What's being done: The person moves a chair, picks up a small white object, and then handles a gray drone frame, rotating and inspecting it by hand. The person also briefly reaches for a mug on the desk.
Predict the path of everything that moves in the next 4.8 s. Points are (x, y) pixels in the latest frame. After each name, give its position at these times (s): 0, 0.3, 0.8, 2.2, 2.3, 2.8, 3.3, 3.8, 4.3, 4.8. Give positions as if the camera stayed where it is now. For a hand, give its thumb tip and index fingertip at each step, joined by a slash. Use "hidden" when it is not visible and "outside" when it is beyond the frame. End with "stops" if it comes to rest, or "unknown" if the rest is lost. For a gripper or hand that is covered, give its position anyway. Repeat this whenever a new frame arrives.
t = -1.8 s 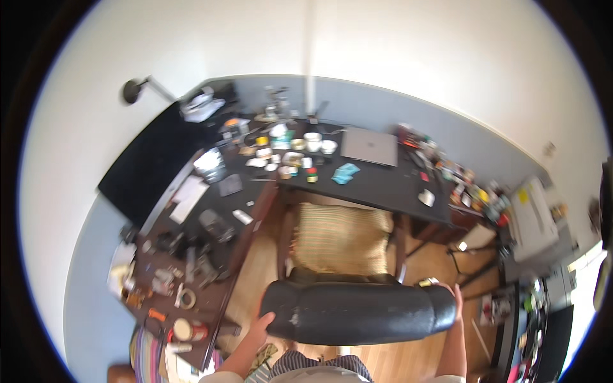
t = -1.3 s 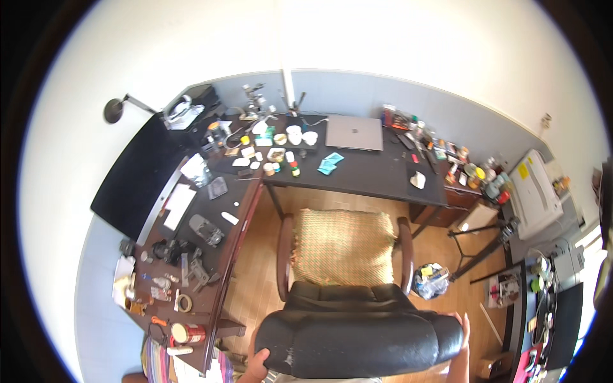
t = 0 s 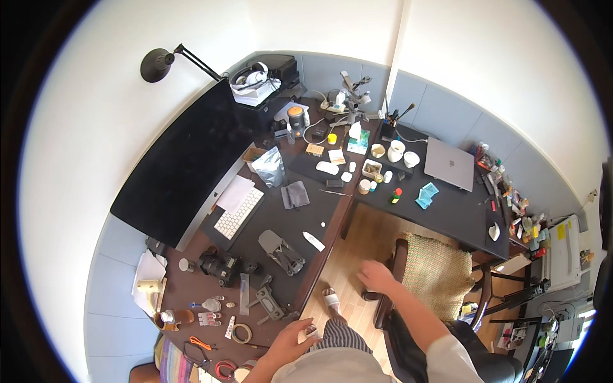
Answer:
white ointment tube: (313, 241) (313, 241) (308, 237) (247, 303) (248, 305) (255, 306) (253, 309) (260, 313) (259, 324) (285, 310)
small white tube cap: (323, 224) hidden hidden (284, 300) (284, 297) (274, 299) (271, 302) (275, 307) hidden hidden
left hand: (316, 339)/(311, 320) (299, 329)/(290, 314) (292, 323)/(284, 310) (264, 305)/(256, 302) (266, 305)/(257, 302) (268, 308)/(263, 304) (270, 311)/(266, 305) (275, 316)/(273, 311) (278, 324)/(282, 322) (294, 320)/(283, 305)
right hand: (359, 274)/(363, 268) (315, 237)/(318, 230) (313, 243)/(318, 242) (288, 303)/(291, 299) (283, 300)/(287, 296) (279, 304)/(272, 296) (277, 302)/(274, 300) (278, 308)/(278, 305) (280, 317)/(282, 315) (312, 289)/(315, 294)

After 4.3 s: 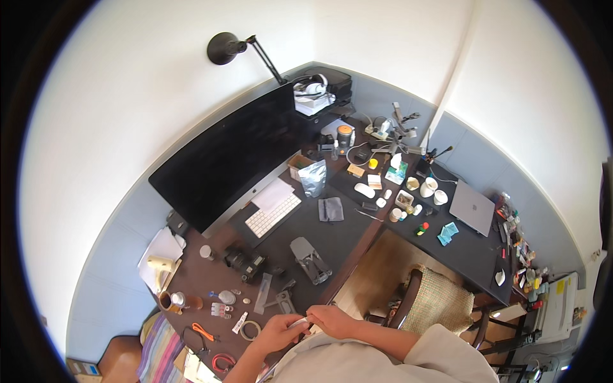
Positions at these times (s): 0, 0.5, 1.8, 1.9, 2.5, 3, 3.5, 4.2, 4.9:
white ointment tube: (299, 322) (320, 313) (302, 236) (302, 236) (302, 236) (302, 236) (312, 235) (310, 296) (340, 310)
white tube with printed label: (239, 323) (239, 323) (239, 323) (239, 323) (249, 317) (249, 316) (263, 305) (291, 281) (337, 307)
left hand: (308, 325)/(310, 324) (318, 324)/(309, 308) (255, 334)/(250, 331) (245, 340)/(241, 337) (252, 322)/(248, 319) (252, 320)/(247, 318) (265, 311)/(260, 308) (291, 283)/(296, 284) (339, 312)/(338, 314)
right hand: (309, 318)/(310, 317) (339, 299)/(339, 304) (346, 279)/(345, 281) (336, 290)/(336, 291) (226, 345)/(175, 305) (294, 221)/(289, 217) (321, 239)/(320, 231) (314, 289)/(313, 282) (438, 329)/(445, 321)

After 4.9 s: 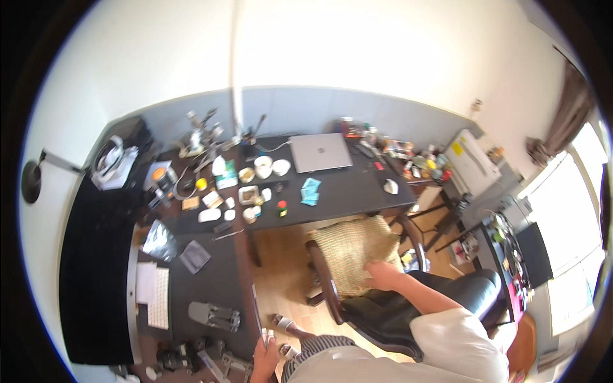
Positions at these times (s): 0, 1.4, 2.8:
black office chair with woven cushion: (383, 292) (464, 292) (485, 249)
white ointment tube: (271, 336) (410, 298) (483, 262)
white tube with printed label: (264, 338) (410, 297) (488, 260)
left hand: (271, 340)/(273, 341) (412, 298)/(406, 299) (486, 261)/(484, 259)
right hand: (364, 282)/(364, 270) (488, 292)/(494, 286) (486, 267)/(485, 268)

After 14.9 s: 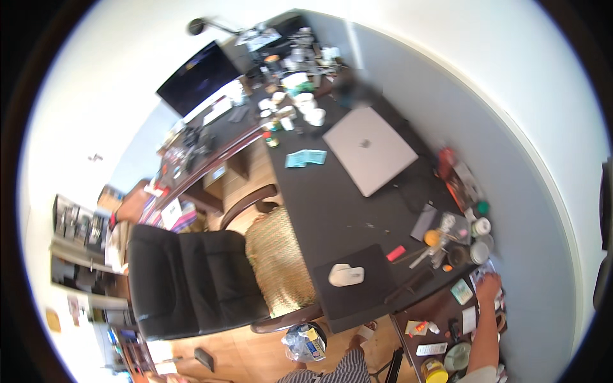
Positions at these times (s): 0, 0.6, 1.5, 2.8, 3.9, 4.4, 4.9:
black office chair with woven cushion: (235, 273) (235, 273) (225, 270) (226, 266) (214, 244) (204, 234) (206, 231)
left hand: outside outside (178, 380)/(179, 376) (164, 312)/(167, 312) (140, 174)/(139, 174) (170, 161)/(169, 159) (175, 161)/(174, 160)
right hand: (478, 278)/(483, 277) (442, 327)/(445, 328) (150, 348)/(140, 337) (136, 269)/(132, 256) (138, 229)/(146, 224) (143, 226)/(151, 225) (146, 225)/(153, 224)

